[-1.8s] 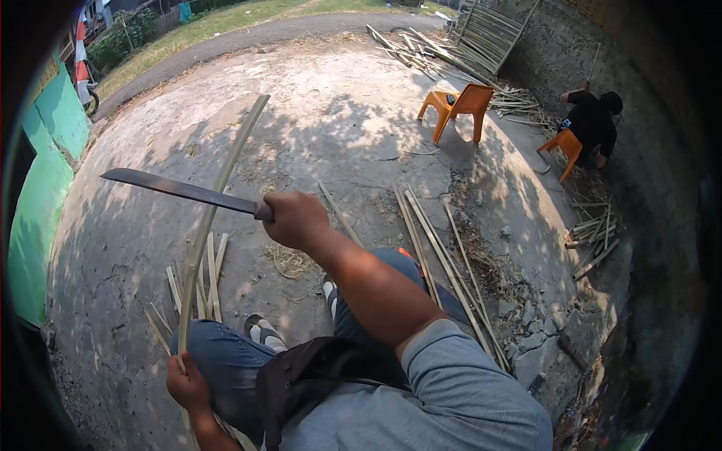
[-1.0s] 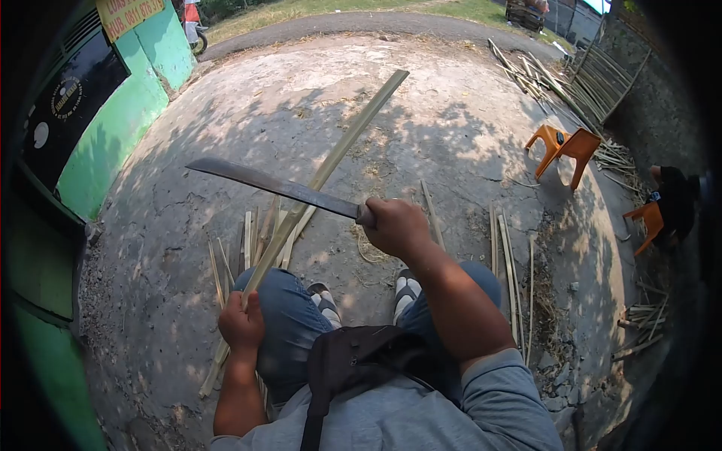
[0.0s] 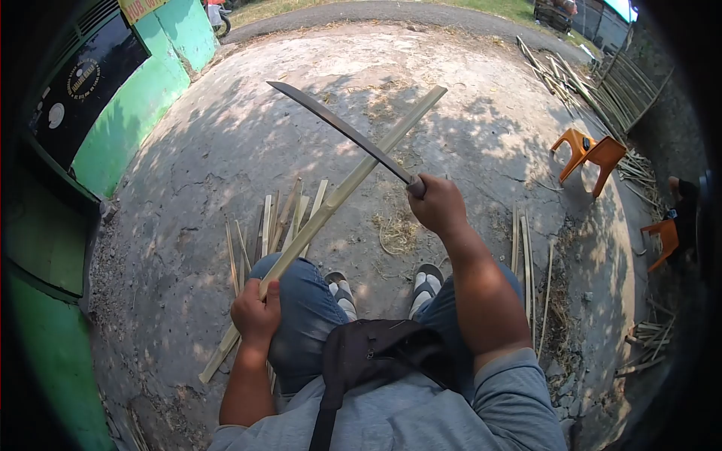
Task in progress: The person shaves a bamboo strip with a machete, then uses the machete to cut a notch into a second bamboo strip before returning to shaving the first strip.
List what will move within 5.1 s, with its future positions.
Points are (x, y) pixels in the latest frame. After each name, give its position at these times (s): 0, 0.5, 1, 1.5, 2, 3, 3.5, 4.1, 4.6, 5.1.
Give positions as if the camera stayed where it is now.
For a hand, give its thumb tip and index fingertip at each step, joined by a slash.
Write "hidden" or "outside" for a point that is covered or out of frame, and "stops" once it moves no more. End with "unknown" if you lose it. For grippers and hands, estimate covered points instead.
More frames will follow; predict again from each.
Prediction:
machete: (352, 134) (297, 218) (292, 225) (294, 239) (301, 196) (297, 212) (296, 214) (292, 243) (292, 219) (327, 177)
long bamboo strip: (319, 218) (319, 211) (317, 216) (323, 226) (319, 228) (311, 208) (313, 213) (322, 229) (316, 229) (316, 238)
right hand: (407, 186)/(416, 188) (378, 214)/(391, 217) (375, 215)/(387, 216) (371, 233)/(379, 231) (380, 216)/(389, 214) (384, 207)/(395, 206) (377, 217)/(390, 216) (370, 238)/(377, 233) (371, 235)/(378, 231) (394, 211)/(399, 212)

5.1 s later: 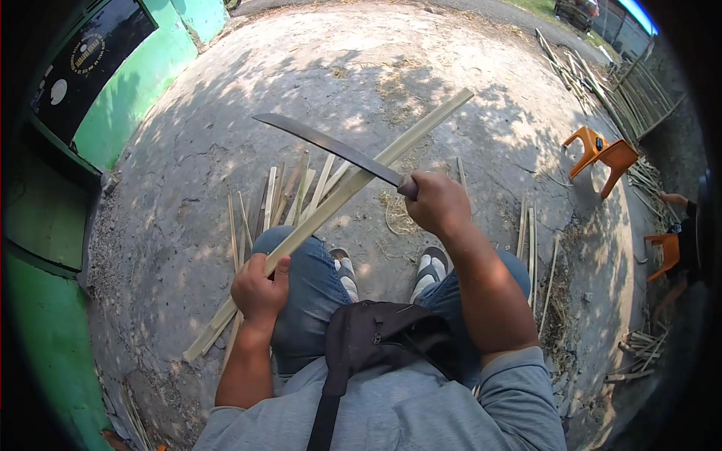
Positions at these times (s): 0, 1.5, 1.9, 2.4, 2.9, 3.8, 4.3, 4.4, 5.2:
machete: (338, 149) (327, 172) (336, 152) (311, 180) (298, 199) (342, 127) (311, 184) (336, 142) (344, 158)
long bamboo strip: (324, 213) (318, 220) (316, 219) (317, 210) (314, 199) (320, 203) (322, 204) (320, 204) (323, 211)
right hand: (408, 190)/(413, 191) (399, 203)/(405, 200) (402, 189)/(410, 189) (393, 190)/(404, 192) (388, 204)/(397, 200) (410, 175)/(417, 178) (398, 196)/(404, 194) (410, 178)/(417, 180) (420, 192)/(421, 191)

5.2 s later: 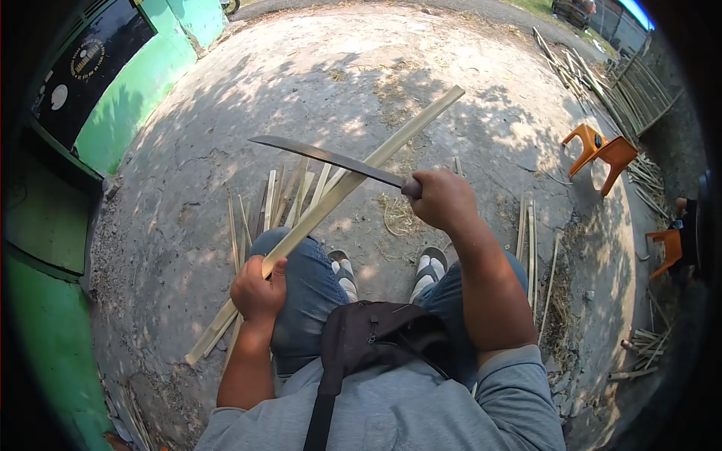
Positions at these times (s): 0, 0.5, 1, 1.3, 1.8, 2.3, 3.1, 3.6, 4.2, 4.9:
machete: (338, 160) (331, 167) (304, 207) (336, 163) (311, 189) (300, 193) (304, 180) (302, 179) (327, 142) (333, 146)
right hand: (414, 192)/(416, 191) (407, 194)/(410, 192) (387, 218)/(389, 213) (408, 194)/(413, 193) (397, 205)/(399, 201) (384, 205)/(390, 200) (381, 199)/(389, 199) (382, 201)/(387, 198) (393, 180)/(401, 184) (403, 187)/(410, 187)

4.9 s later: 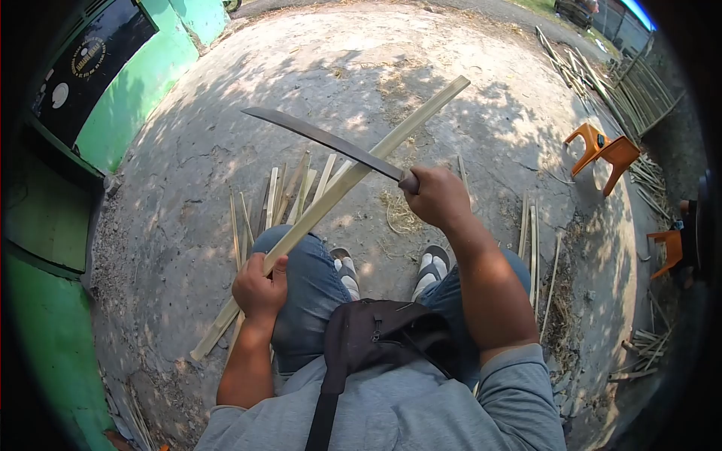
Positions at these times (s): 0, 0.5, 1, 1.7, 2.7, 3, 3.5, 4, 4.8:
machete: (336, 143) (362, 125) (370, 112) (462, 53) (341, 87) (348, 101) (336, 116) (311, 152) (361, 83)
long bamboo strip: (323, 206) (324, 206) (324, 205) (193, 57) (189, 90) (211, 131) (269, 164) (284, 202) (254, 249)
left hand: (287, 255)/(267, 267) (286, 256)/(267, 267) (285, 258)/(267, 267) (183, 202)/(190, 217) (297, 148)/(301, 156) (290, 153)/(300, 159) (262, 213)/(241, 205) (154, 208)/(131, 175) (208, 270)/(189, 270)
right hand: (407, 184)/(413, 185) (423, 169)/(428, 174) (425, 167)/(431, 168) (446, 135)/(455, 139) (357, 217)/(373, 175) (366, 220)/(385, 189) (371, 216)/(389, 199) (375, 235)/(381, 215) (425, 179)/(415, 168)

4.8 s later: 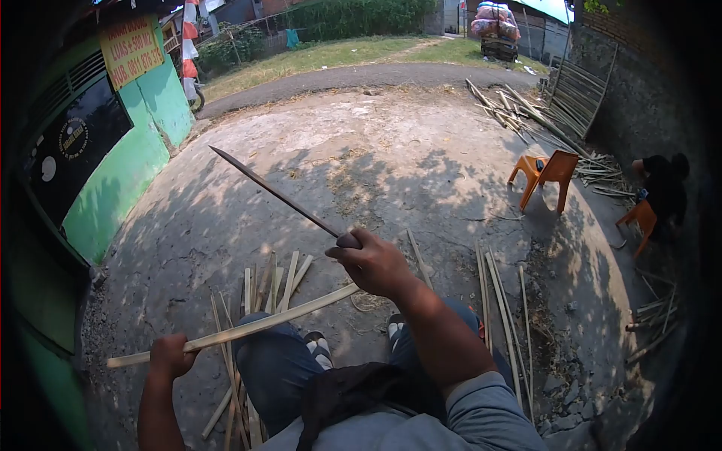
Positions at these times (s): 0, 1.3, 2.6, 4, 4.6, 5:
machete: (287, 201) (262, 283) (263, 305) (283, 244) (277, 247) (264, 308)
long bamboo strip: (235, 333) (282, 287) (279, 287) (286, 286) (278, 277) (285, 284)
left hand: (199, 349)/(183, 349) (249, 363)/(245, 377) (245, 361)/(244, 378) (255, 371)/(244, 378) stops
right hand: (343, 260)/(334, 254) (329, 290)/(335, 285) (327, 294)/(336, 290) (339, 267)/(345, 264) (334, 268)/(343, 269) (325, 291)/(331, 289)

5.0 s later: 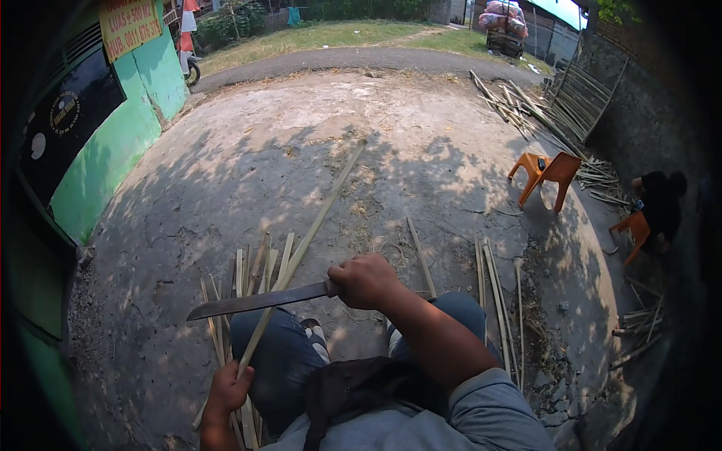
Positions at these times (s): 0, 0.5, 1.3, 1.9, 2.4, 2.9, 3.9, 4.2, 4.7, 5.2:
machete: (267, 300) (272, 283) (275, 247) (266, 265) (271, 261) (267, 257) (274, 240) (280, 237) (268, 260) (264, 286)
right hand: (336, 282)/(342, 280) (343, 278)/(348, 275) (344, 267)/(351, 266) (341, 272)/(347, 272) (343, 271)/(348, 268) (336, 268)/(342, 267) (338, 262)/(345, 262) (343, 256)/(351, 256) (340, 261)/(346, 260) (334, 273)/(341, 271)

